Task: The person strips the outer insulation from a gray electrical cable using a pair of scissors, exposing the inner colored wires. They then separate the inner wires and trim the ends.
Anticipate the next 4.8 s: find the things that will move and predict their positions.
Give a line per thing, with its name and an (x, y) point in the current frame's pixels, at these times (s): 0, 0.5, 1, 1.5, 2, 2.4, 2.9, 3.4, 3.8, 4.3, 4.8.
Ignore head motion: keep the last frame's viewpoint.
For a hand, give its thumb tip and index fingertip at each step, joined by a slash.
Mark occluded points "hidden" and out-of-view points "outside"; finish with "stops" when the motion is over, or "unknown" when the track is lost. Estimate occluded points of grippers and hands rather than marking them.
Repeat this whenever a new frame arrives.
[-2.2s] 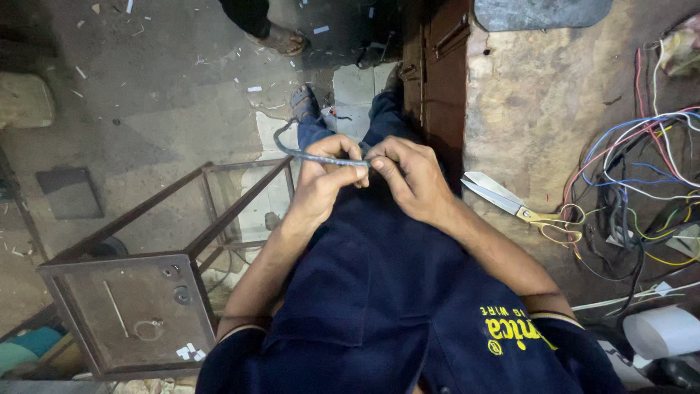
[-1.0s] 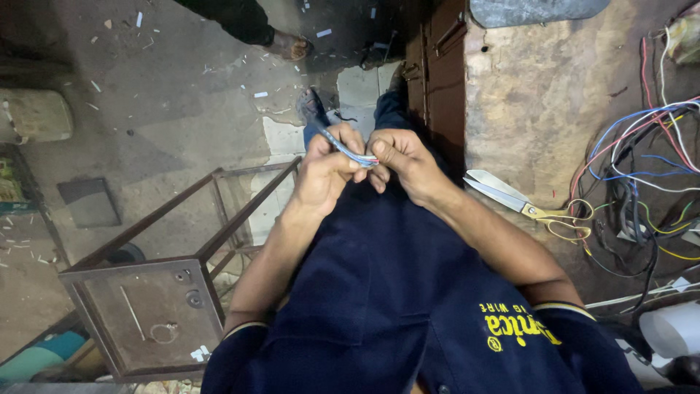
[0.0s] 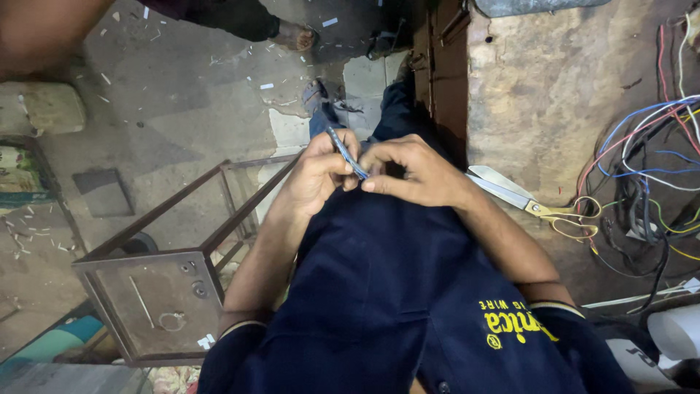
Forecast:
gray electrical cable: (341, 148) (338, 138) (332, 135) (331, 136) (334, 140) stops
right hand: (366, 187)/(365, 175) (359, 181)/(369, 168) (367, 165)/(362, 158) (368, 166)/(363, 157) (369, 170)/(364, 159) (372, 165)/(364, 158) (370, 166)/(361, 169) (360, 173)/(364, 167) (368, 165)/(369, 173) (367, 167)/(372, 180) (354, 171)/(369, 159)

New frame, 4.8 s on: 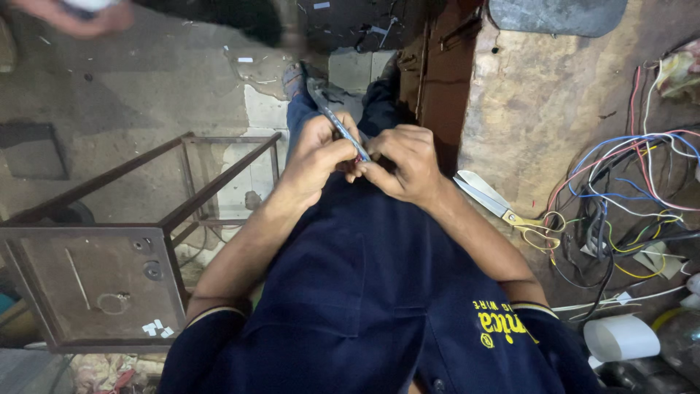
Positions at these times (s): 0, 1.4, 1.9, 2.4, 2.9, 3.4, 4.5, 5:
gray electrical cable: (340, 129) (365, 153) (387, 143) (406, 113) (408, 51) (415, 49) (435, 50) (417, 65)
gold-handled scissors: (510, 218) (510, 218) (510, 218) (510, 218) (510, 218) (510, 218) (496, 209) (510, 179)
left hand: (355, 144)/(353, 148) (361, 179)/(355, 177) (385, 171)/(383, 169) (411, 126)/(395, 141) (395, 58)/(394, 74) (418, 59)/(415, 57) (417, 68)/(416, 81) (405, 80)/(403, 95)
right hand: (355, 165)/(372, 154) (424, 94)/(419, 112) (395, 115)/(387, 110) (418, 89)/(403, 96) (428, 24)/(410, 41) (448, 50)/(451, 51) (506, 228)/(520, 216) (505, 210)/(516, 199)

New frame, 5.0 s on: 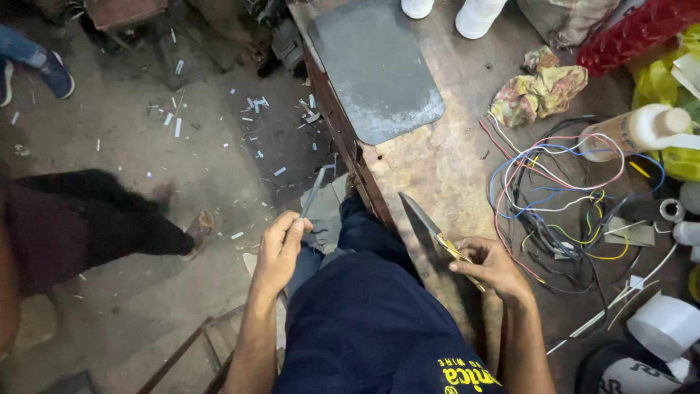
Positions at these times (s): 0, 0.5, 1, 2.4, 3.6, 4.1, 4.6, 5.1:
gray electrical cable: (306, 208) (311, 212) (312, 210) (317, 233) (324, 258) (305, 251) (307, 253) (325, 254)
gold-handled scissors: (446, 243) (447, 234) (444, 226) (360, 242) (354, 259) (375, 233) (461, 223) (444, 228)
left hand: (301, 220)/(309, 228) (308, 223)/(313, 231) (307, 223)/(312, 231) (317, 243)/(317, 237) (312, 273)/(320, 258) (308, 260)/(305, 254) (308, 265)/(310, 259) (318, 274)/(322, 260)
right hand: (450, 269)/(454, 256) (467, 253)/(467, 234) (498, 242)/(480, 228) (377, 289)/(385, 248) (356, 286)/(371, 259) (379, 262)/(388, 246) (461, 260)/(476, 254) (342, 264)/(317, 238)

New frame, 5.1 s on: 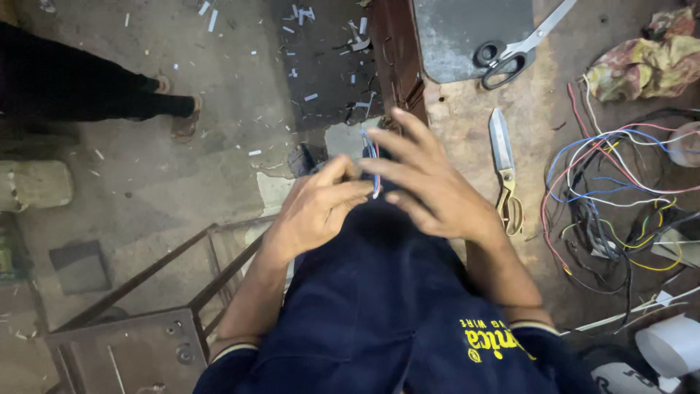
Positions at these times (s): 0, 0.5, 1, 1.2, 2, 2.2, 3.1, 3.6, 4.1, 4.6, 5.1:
gray electrical cable: (375, 177) (354, 160) (346, 131) (347, 119) (336, 141) (330, 143) (303, 140) (266, 123) (270, 130) (278, 132) (257, 144)
gold-handled scissors: (506, 178) (506, 178) (506, 178) (506, 178) (506, 178) (506, 178) (506, 179) (367, 206) (375, 211) (374, 210) (381, 217)
left hand: (363, 197)/(370, 183) (345, 156)/(344, 148) (339, 119)/(353, 118) (345, 118)/(355, 118) (301, 90)/(328, 126) (293, 87)/(320, 133) (259, 89)/(302, 147) (214, 105)/(278, 159) (215, 112)/(282, 163) (230, 118)/(292, 169) (216, 146)/(287, 179)
right hand: (390, 193)/(372, 157) (365, 177)/(367, 175) (363, 175)/(360, 166) (375, 175)/(373, 166) (365, 193)/(359, 180) (381, 214)/(383, 182) (508, 156)/(509, 155) (361, 216)/(356, 215) (361, 222)/(357, 219) (360, 221)/(358, 222) (362, 210)/(361, 209)

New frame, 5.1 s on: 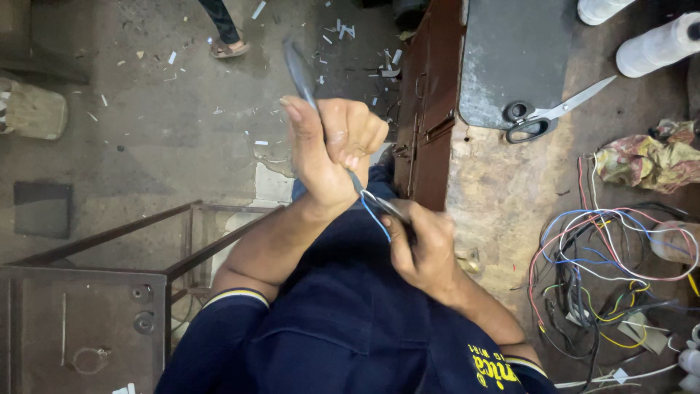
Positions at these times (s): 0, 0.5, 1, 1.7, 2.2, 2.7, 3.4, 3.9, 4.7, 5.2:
gray electrical cable: (317, 115) (307, 117) (308, 119) (309, 118) (309, 126) (312, 135) (318, 149) (312, 170) (332, 169) (312, 164)
gold-handled scissors: (407, 221) (403, 218) (402, 219) (398, 217) (397, 222) (406, 229) (400, 236) (403, 240) (413, 246) (407, 236)
left hand: (281, 105)/(332, 160) (265, 96)/(317, 159) (270, 98)/(318, 161) (284, 116)/(327, 173) (289, 132)/(334, 187) (290, 141)/(331, 196) (304, 166)/(336, 210) (294, 189)/(334, 224) (320, 187)/(350, 226) (310, 189)/(334, 223)
right hand: (386, 212)/(385, 210) (383, 220)/(381, 228) (384, 223)/(382, 238) (382, 224)/(383, 237) (379, 225)/(389, 235) (383, 239)/(388, 253) (380, 242)/(385, 250) (385, 246)/(377, 238) (387, 248)/(397, 255) (387, 244)/(381, 234)

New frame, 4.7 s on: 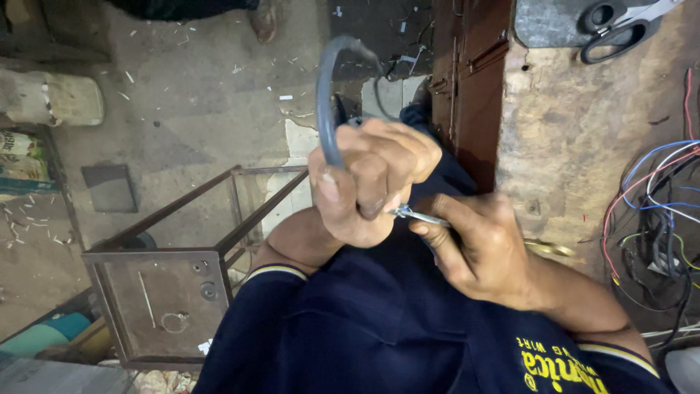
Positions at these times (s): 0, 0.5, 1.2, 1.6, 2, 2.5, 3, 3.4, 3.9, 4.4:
gray electrical cable: (330, 151) (295, 158) (352, 149) (335, 148) (326, 122) (355, 119) (341, 114) (309, 120) (321, 148) (315, 123)
gold-handled scissors: (446, 223) (433, 217) (447, 223) (431, 204) (432, 208) (475, 200) (424, 183) (437, 185) (446, 200) (437, 202)
left hand: (311, 184)/(364, 212) (279, 210)/(342, 216) (341, 181)/(374, 207) (327, 182)/(366, 200) (278, 92)/(340, 158) (307, 55)/(350, 92) (284, 57)/(334, 115) (216, 102)/(322, 142) (256, 161)/(343, 171) (311, 132)/(359, 166)
right hand: (417, 220)/(430, 227) (415, 220)/(409, 208) (416, 222)/(425, 225) (403, 206)/(412, 203) (395, 205)/(403, 203) (422, 184)/(426, 176) (389, 189)/(410, 195) (426, 195)/(434, 196) (419, 212)/(426, 214) (423, 207)/(431, 188)

